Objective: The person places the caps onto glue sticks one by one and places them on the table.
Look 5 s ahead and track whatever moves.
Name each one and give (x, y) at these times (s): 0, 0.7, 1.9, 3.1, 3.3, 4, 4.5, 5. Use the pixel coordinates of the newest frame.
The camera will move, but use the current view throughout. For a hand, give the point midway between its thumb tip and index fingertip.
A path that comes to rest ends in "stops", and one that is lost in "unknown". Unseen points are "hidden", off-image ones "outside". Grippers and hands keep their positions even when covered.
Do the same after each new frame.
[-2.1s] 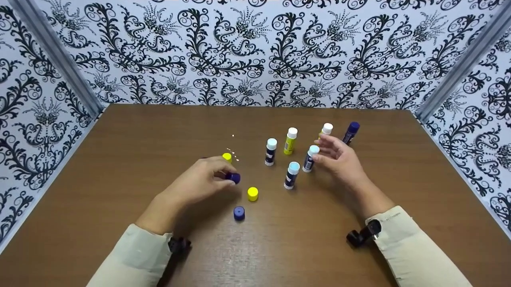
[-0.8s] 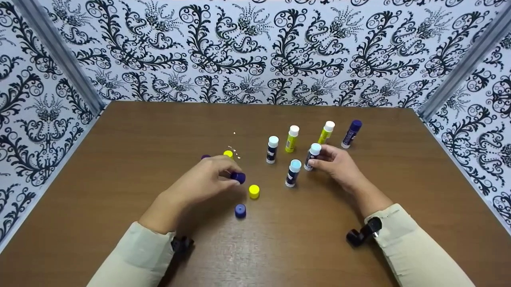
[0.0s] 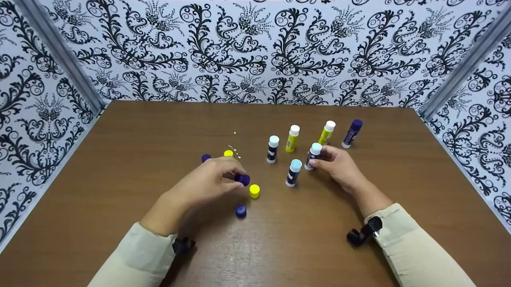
dark blue glue stick: (313, 156) (313, 156) (314, 154) (315, 154) (315, 155) (306, 164) (301, 169) (295, 174)
dark blue cap: (243, 179) (243, 179) (246, 177) (248, 176) (249, 175) (250, 172) (252, 172) (254, 173)
left hand: (247, 185) (246, 184) (249, 182) (251, 182) (251, 181) (252, 177) (254, 177) (256, 180)
right hand: (312, 160) (312, 160) (313, 157) (314, 156) (313, 157) (302, 166) (297, 172) (292, 178)

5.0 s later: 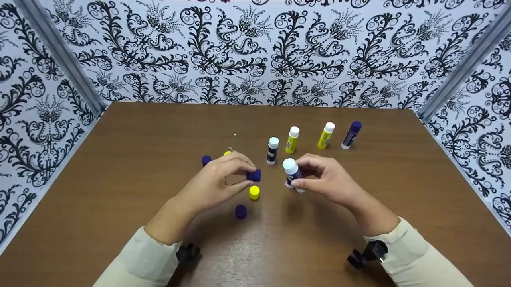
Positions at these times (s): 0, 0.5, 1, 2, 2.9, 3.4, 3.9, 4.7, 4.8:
dark blue glue stick: (295, 175) (291, 180) (288, 187) (285, 190) stops
dark blue cap: (254, 175) (257, 177) (259, 180) (264, 185) (267, 188) stops
left hand: (256, 181) (258, 184) (261, 188) (265, 192) (267, 195) stops
right hand: (291, 179) (287, 186) (283, 193) (281, 195) stops

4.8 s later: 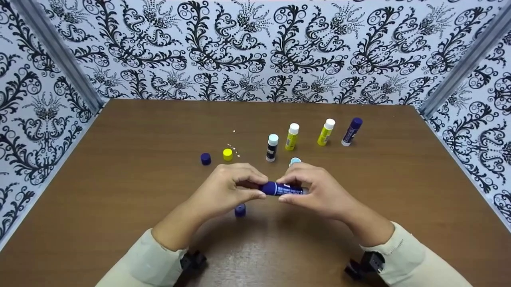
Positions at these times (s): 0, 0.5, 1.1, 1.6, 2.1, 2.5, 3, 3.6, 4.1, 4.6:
dark blue glue stick: (286, 190) (288, 190) (289, 189) (292, 182) (296, 173) (300, 163) (309, 151) (318, 145) (324, 142) (330, 137)
dark blue cap: (268, 188) (271, 188) (271, 187) (275, 179) (280, 167) (287, 156) (301, 142) (313, 133) (321, 127) (328, 122)
left hand: (269, 193) (272, 195) (273, 193) (277, 184) (276, 169) (264, 160) (255, 156) (245, 150) (238, 149) (233, 148)
right hand: (278, 194) (280, 196) (282, 193) (285, 186) (290, 177) (297, 168) (307, 154) (317, 146) (322, 142) (329, 137)

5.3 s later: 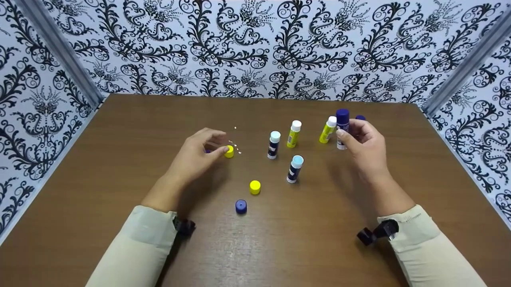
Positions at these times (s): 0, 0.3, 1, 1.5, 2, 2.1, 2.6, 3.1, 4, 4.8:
dark blue glue stick: (342, 132) (349, 129) (361, 128) (366, 128) (368, 130) (368, 130) (367, 131) (365, 131) stops
dark blue cap: (343, 116) (351, 114) (365, 113) (373, 116) (376, 118) (375, 119) (374, 120) (372, 121) stops
left hand: (229, 145) (226, 144) (221, 144) (219, 144) (219, 146) (219, 146) (217, 147) (216, 152) (213, 156) (211, 156)
right hand: (342, 129) (350, 127) (363, 126) (368, 127) (370, 129) (370, 130) (369, 131) (367, 132) stops

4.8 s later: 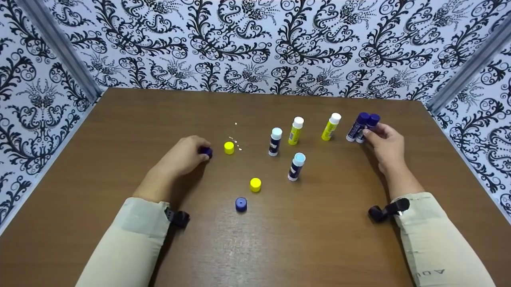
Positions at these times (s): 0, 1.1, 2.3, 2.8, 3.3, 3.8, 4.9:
dark blue cap: (206, 152) (208, 151) (215, 148) (217, 149) (219, 148) (220, 149) (226, 151)
left hand: (210, 153) (212, 152) (219, 151) (222, 150) (223, 152) (225, 154) (230, 154)
right hand: (368, 130) (373, 127) (376, 128) (374, 127) (369, 124) (362, 125) (349, 127)

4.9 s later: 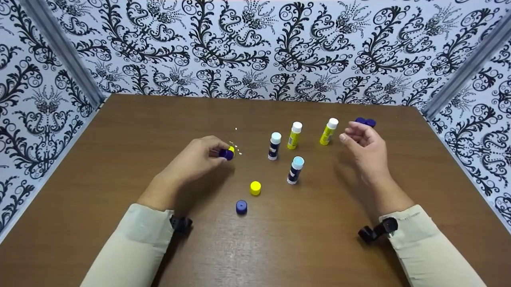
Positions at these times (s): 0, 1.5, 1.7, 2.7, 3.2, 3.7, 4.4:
dark blue cap: (227, 155) (232, 156) (233, 156) (237, 157) (239, 158) (242, 159) (246, 161)
left hand: (230, 158) (236, 160) (236, 160) (240, 161) (242, 162) (246, 164) (249, 165)
right hand: (346, 132) (327, 140) (326, 141) (307, 155) (299, 164) (296, 172) (295, 173)

